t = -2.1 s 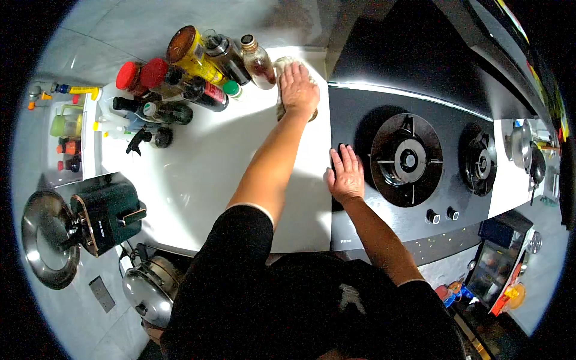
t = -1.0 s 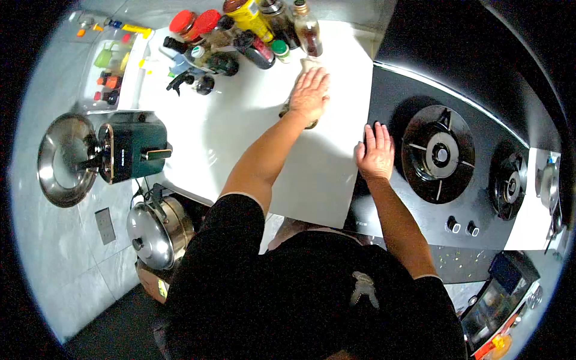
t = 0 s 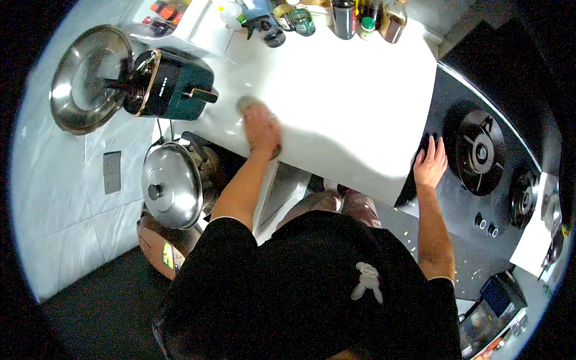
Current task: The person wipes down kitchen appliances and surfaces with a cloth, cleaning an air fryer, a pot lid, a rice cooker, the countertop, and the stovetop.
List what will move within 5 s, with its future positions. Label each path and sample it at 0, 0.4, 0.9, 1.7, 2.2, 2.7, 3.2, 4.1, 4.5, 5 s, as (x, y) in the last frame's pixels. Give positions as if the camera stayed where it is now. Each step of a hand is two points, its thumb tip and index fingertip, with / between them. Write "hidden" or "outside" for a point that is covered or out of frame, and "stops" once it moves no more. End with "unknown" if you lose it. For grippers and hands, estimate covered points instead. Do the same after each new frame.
beige cleaning cloth: (256, 119) (275, 123) (372, 84) (421, 76) (418, 148) (377, 161) (290, 143) (223, 121) (235, 135) (273, 146)
left hand: (275, 120)/(261, 105) (294, 127)/(282, 109) (391, 105)/(388, 82) (428, 100)/(440, 88) (419, 172)/(433, 158) (388, 184)/(392, 163) (312, 144)/(292, 129) (231, 108)/(214, 106) (233, 120)/(218, 124) (271, 136)/(249, 139)
right hand: (424, 151)/(434, 136) (437, 185)/(449, 179) stops

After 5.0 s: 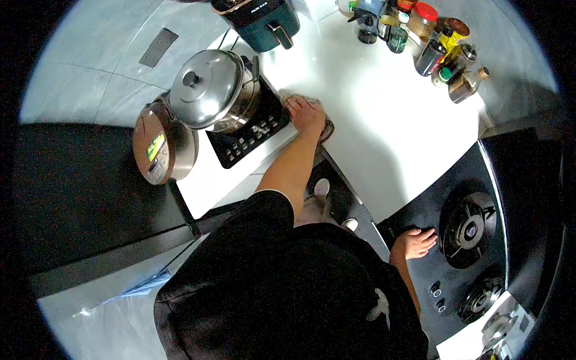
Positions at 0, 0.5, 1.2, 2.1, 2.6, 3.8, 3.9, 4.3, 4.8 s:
beige cleaning cloth: (310, 113) (321, 127) (346, 175) (242, 176) (243, 180) (176, 126) (184, 123) (200, 125) (212, 152)
black induction cooker: (248, 128) (248, 128) (248, 128) (248, 128) (264, 129) (256, 118) (254, 117) stops
left hand: (314, 105)/(295, 96) (323, 124)/(309, 113) (343, 169)/(335, 161) (228, 158)/(231, 161) (230, 162)/(229, 162) (180, 125)/(174, 125) (196, 130)/(186, 125) (206, 130)/(202, 122) (224, 160)/(220, 153)
right hand: (422, 230)/(435, 229) (420, 229)/(434, 229) (420, 229)/(434, 229) (362, 156)/(366, 148) (293, 111)/(306, 115) (282, 95)/(291, 99) (280, 96)/(291, 100) (321, 106)/(323, 95) (318, 112)/(318, 97)

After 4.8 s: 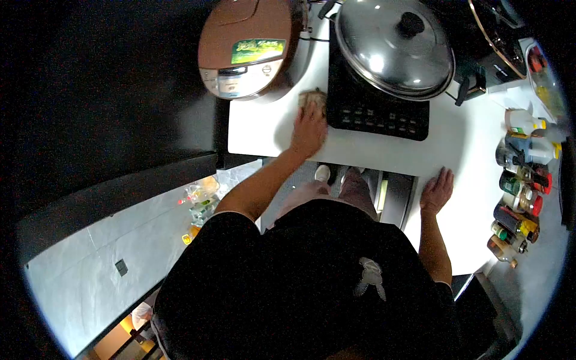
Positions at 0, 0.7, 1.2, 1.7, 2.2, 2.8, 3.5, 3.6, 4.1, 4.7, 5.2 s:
beige cleaning cloth: (311, 103) (261, 120) (313, 136) (366, 142) (423, 152) (409, 158) (436, 76) (438, 88) (417, 153) (395, 158) (457, 168)
left hand: (319, 126)/(319, 112) (272, 138)/(270, 122) (313, 155)/(318, 139) (364, 161)/(374, 147) (414, 167)/(424, 157) (395, 175)/(409, 169) (438, 96)/(437, 78) (441, 108)/(442, 87) (400, 170)/(415, 165) (353, 143)/(359, 142) (348, 164)/(345, 162)
right hand: (434, 178)/(445, 168) (436, 179)/(445, 169) (437, 180)/(447, 170) (438, 181)/(447, 173) (437, 182)/(448, 172) (437, 182)/(448, 171) (438, 182)/(449, 171) (438, 182)/(449, 172) (439, 183)/(450, 174) (378, 157)/(392, 144) (446, 157)/(459, 157)

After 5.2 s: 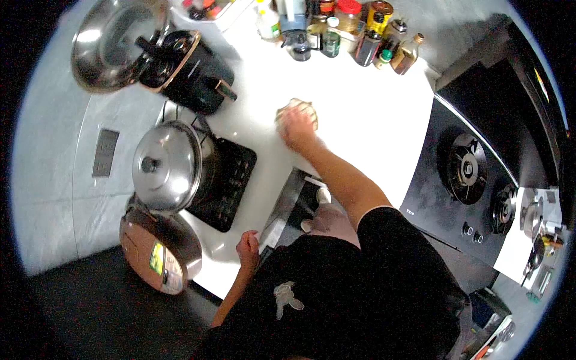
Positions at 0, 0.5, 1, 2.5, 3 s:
beige cleaning cloth: (297, 116) (395, 112) (398, 188) (477, 249) (500, 252)
left hand: (252, 234)/(255, 232) (263, 210)/(266, 210) (293, 209)/(296, 208) (471, 260)/(477, 260) (497, 261)/(502, 256)
right hand: (282, 130)/(288, 113) (381, 114)/(390, 101) (384, 200)/(391, 183) (415, 312)/(413, 311) (455, 317)/(451, 316)

